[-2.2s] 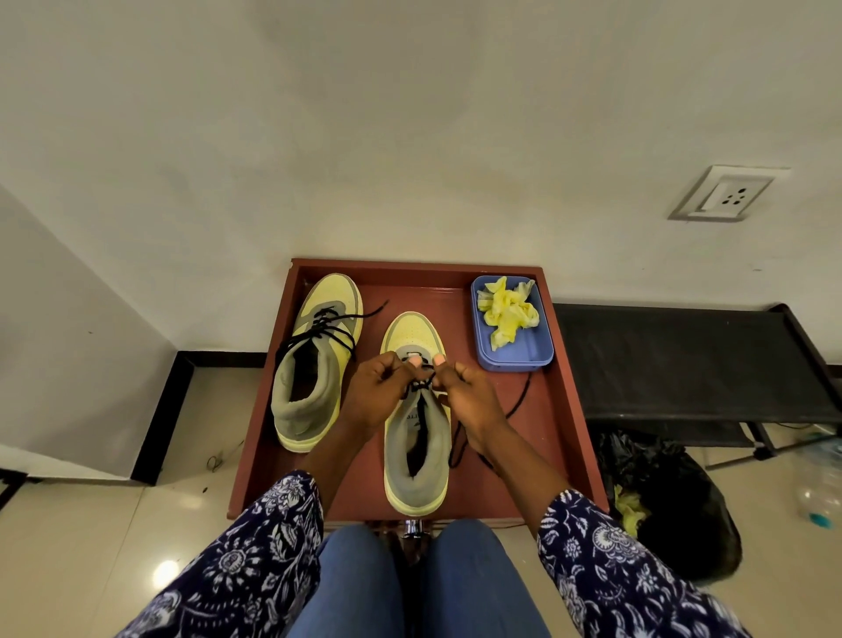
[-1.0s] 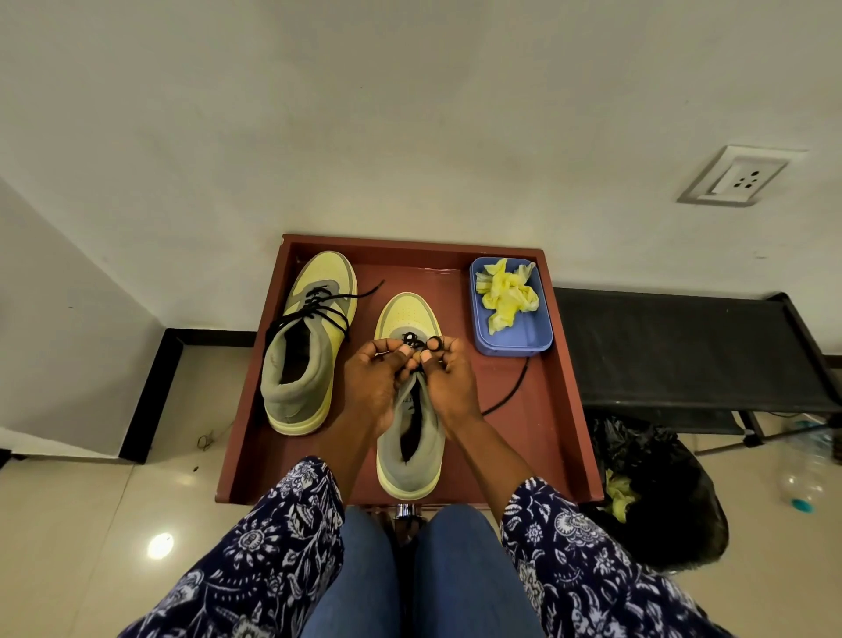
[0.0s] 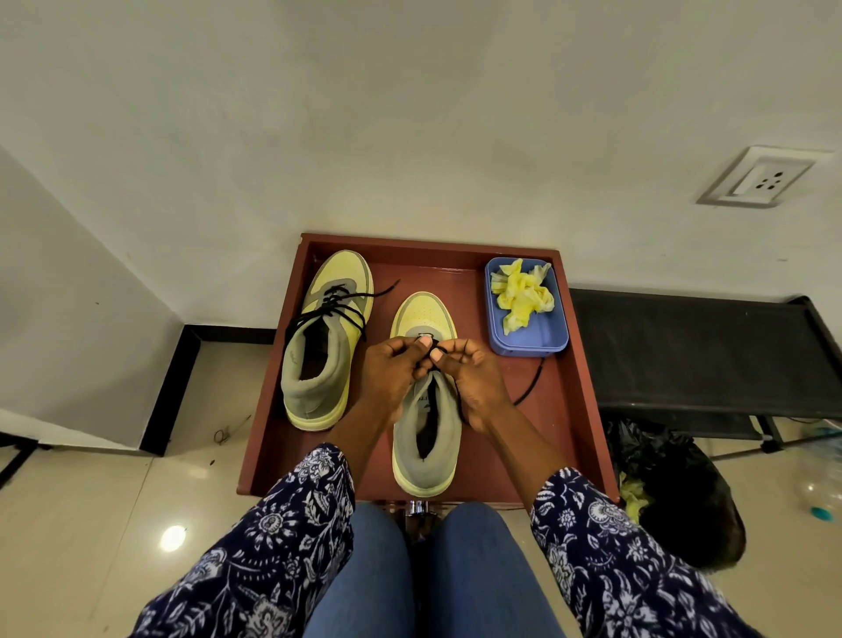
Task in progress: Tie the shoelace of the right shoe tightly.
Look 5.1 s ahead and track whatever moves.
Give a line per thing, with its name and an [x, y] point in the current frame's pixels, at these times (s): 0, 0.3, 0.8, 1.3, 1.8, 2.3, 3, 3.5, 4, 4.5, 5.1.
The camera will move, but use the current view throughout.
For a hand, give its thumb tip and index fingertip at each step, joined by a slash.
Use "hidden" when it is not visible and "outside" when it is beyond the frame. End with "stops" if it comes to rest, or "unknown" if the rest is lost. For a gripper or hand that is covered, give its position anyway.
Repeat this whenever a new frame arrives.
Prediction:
left hand: [428, 341]/[434, 349] [426, 339]/[425, 345] [430, 354]/[431, 356] [428, 356]/[426, 350] [432, 353]/[411, 377] [431, 364]/[414, 383] [420, 359]/[423, 343] [420, 359]/[419, 364] [427, 361]/[419, 367] [415, 358]/[419, 340] [423, 358]/[416, 362]

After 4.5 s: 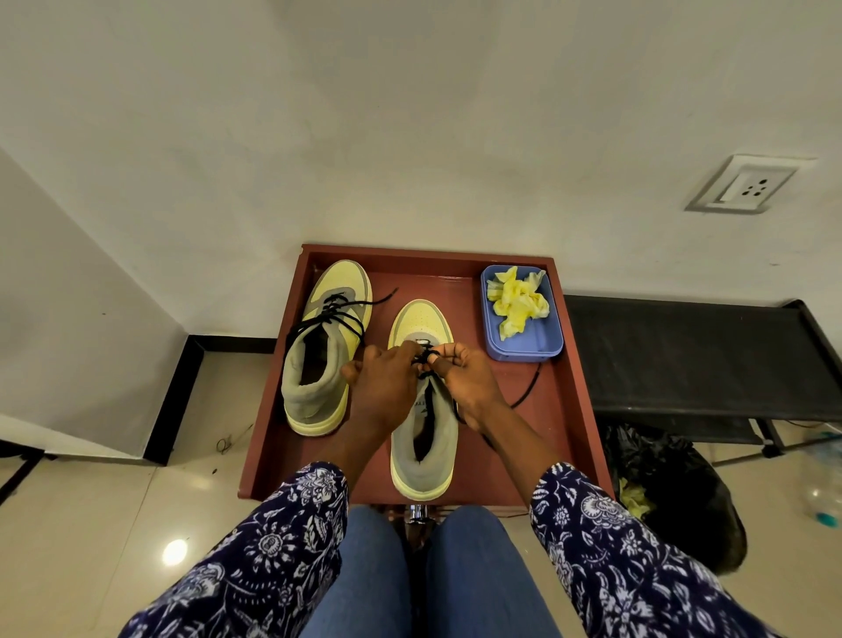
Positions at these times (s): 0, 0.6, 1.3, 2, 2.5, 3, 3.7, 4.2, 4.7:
left hand: [412, 363]/[416, 346] [420, 363]/[414, 368] [426, 370]/[414, 370] [415, 366]/[409, 355] [396, 394]/[400, 393] [414, 364]/[406, 363] [393, 373]/[406, 365] [387, 369]/[396, 365] [390, 366]/[397, 362]
right hand: [428, 358]/[423, 356] [432, 357]/[428, 355] [430, 358]/[427, 354] [430, 359]/[426, 355] [435, 361]/[430, 361] [439, 354]/[434, 358] [435, 368]/[428, 367] [454, 365]/[452, 357] [465, 359]/[452, 357]

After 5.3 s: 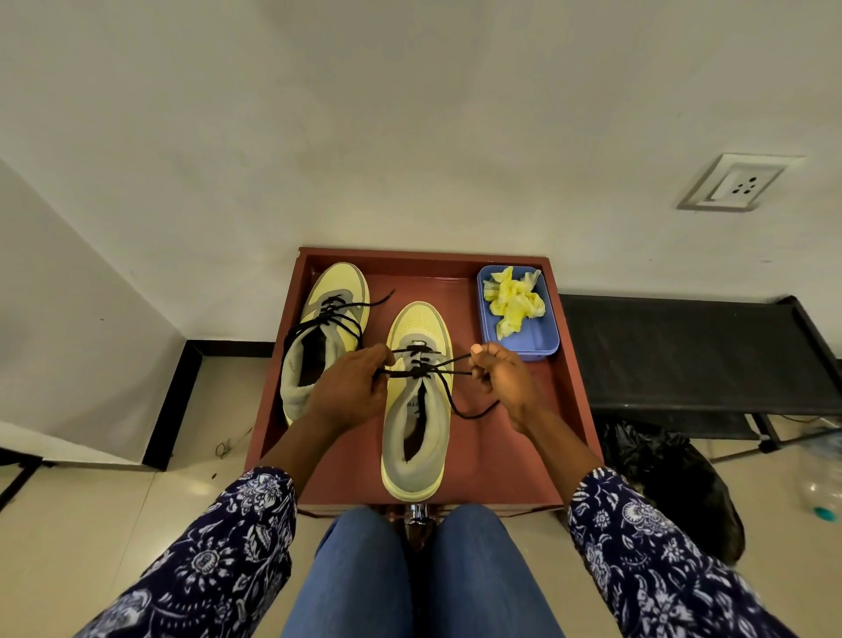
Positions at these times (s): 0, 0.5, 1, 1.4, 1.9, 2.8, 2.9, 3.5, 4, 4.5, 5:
yellow and grey sneaker: [417, 401] [417, 401] [417, 401] [417, 401] [417, 401] [417, 401] [417, 401] [417, 398] [404, 373] [396, 348] [396, 349]
black shoelace: [424, 368] [424, 370] [423, 371] [424, 371] [425, 373] [423, 373] [423, 373] [399, 320] stops
left hand: [383, 371]/[388, 366] [378, 366]/[378, 369] [386, 374]/[386, 369] [382, 371]/[377, 374] [381, 369]/[375, 375] [389, 391]/[394, 381] [384, 385]/[387, 376] [404, 406]/[393, 399] [379, 369]/[378, 372] [369, 342]/[370, 346] [377, 350]/[367, 354]
right hand: [472, 348]/[471, 364] [479, 355]/[485, 373] [460, 372]/[472, 382] [470, 367]/[477, 373] [479, 372]/[483, 373] [452, 381]/[439, 376] [457, 388]/[445, 384] [424, 404]/[438, 387] [419, 375]/[428, 361] [410, 349]/[418, 338] [401, 356]/[424, 334]

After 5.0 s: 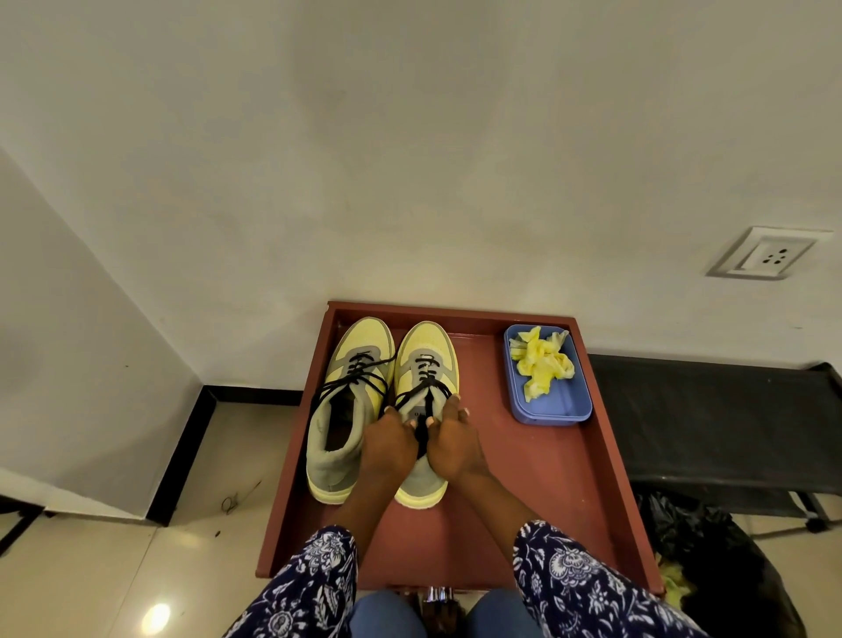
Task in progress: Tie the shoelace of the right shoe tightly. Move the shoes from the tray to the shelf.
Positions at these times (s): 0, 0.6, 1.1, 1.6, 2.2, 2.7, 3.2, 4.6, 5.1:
left hand: [406, 413]/[395, 416] [401, 432]/[399, 427] [401, 435]/[398, 423] [401, 434]/[400, 423] [406, 398]/[404, 397] [420, 382]/[415, 386] [415, 379]/[411, 390] [344, 438]/[317, 440] [344, 442]/[337, 443]
right hand: [431, 420]/[453, 395] [426, 432]/[451, 410] [424, 440]/[444, 426] [423, 444]/[446, 420] [441, 418]/[442, 423] [440, 385]/[429, 379] [447, 385]/[441, 379] [429, 428]/[446, 417] [415, 445]/[434, 420]

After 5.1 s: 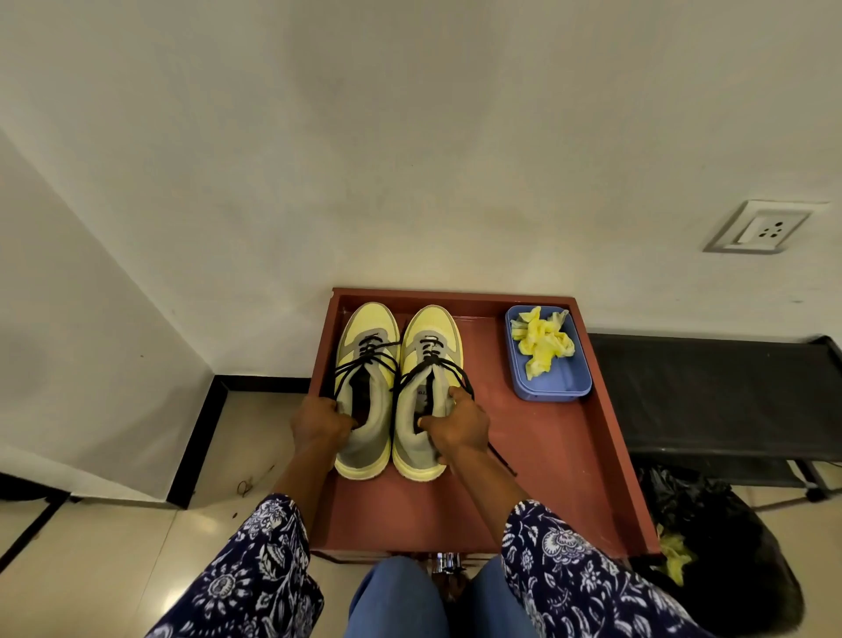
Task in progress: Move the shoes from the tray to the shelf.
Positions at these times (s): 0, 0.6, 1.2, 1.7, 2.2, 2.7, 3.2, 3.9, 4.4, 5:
yellow and grey sneaker: [428, 391] [450, 397] [499, 376] [596, 366] [684, 373] [724, 383] [755, 395] [773, 399] [713, 397] [707, 396]
yellow and grey sneaker: [366, 389] [384, 395] [422, 370] [507, 359] [586, 362] [632, 374] [661, 384] [690, 395] [640, 394] [640, 396]
left hand: [353, 420]/[346, 421] [365, 419]/[371, 424] [405, 398]/[410, 396] [493, 390]/[507, 392] [573, 391]/[587, 393] [628, 406]/[630, 405] [661, 411]/[661, 402] [693, 425]/[673, 408] [648, 426]/[632, 412] [655, 424]/[632, 414]
right hand: [420, 420]/[438, 397] [449, 424]/[460, 402] [494, 397]/[512, 365] [605, 388]/[620, 354] [694, 395]/[705, 364] [741, 410]/[746, 380] [779, 424]/[773, 398] [804, 433]/[790, 409] [740, 428]/[728, 404] [743, 426]/[730, 400]

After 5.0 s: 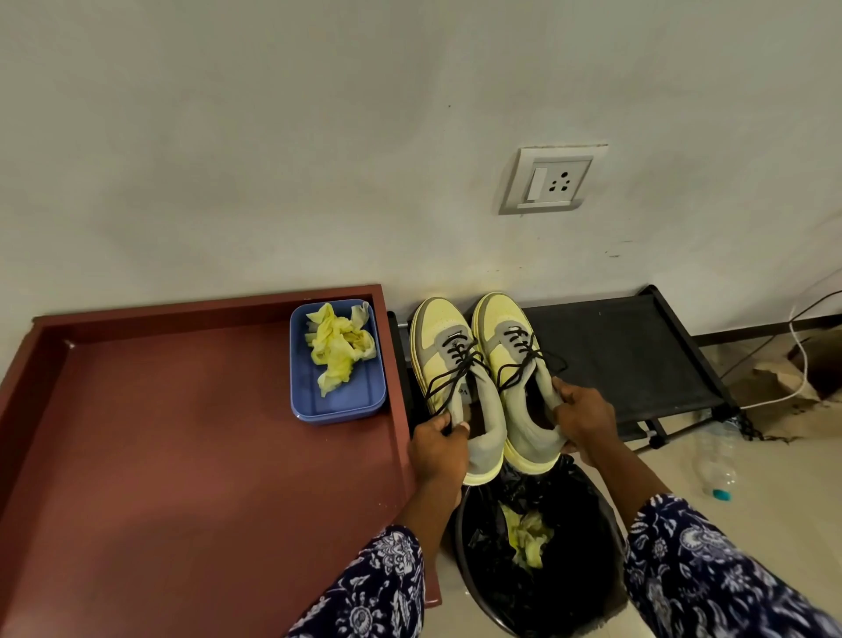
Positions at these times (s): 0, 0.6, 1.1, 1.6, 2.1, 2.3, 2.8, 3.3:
left hand: [464, 425]/[447, 414] [459, 428]/[458, 415] [422, 389]/[422, 377] [302, 386]/[300, 386] [311, 398]/[304, 400] [315, 397]/[302, 394] [309, 398]/[302, 391] [307, 397]/[302, 392]
right hand: [558, 407]/[549, 377] [555, 406]/[561, 380] [509, 373]/[519, 358] [354, 386]/[369, 400] [354, 412]/[356, 419] [359, 405]/[360, 414] [380, 394]/[393, 391] [379, 395]/[379, 401]

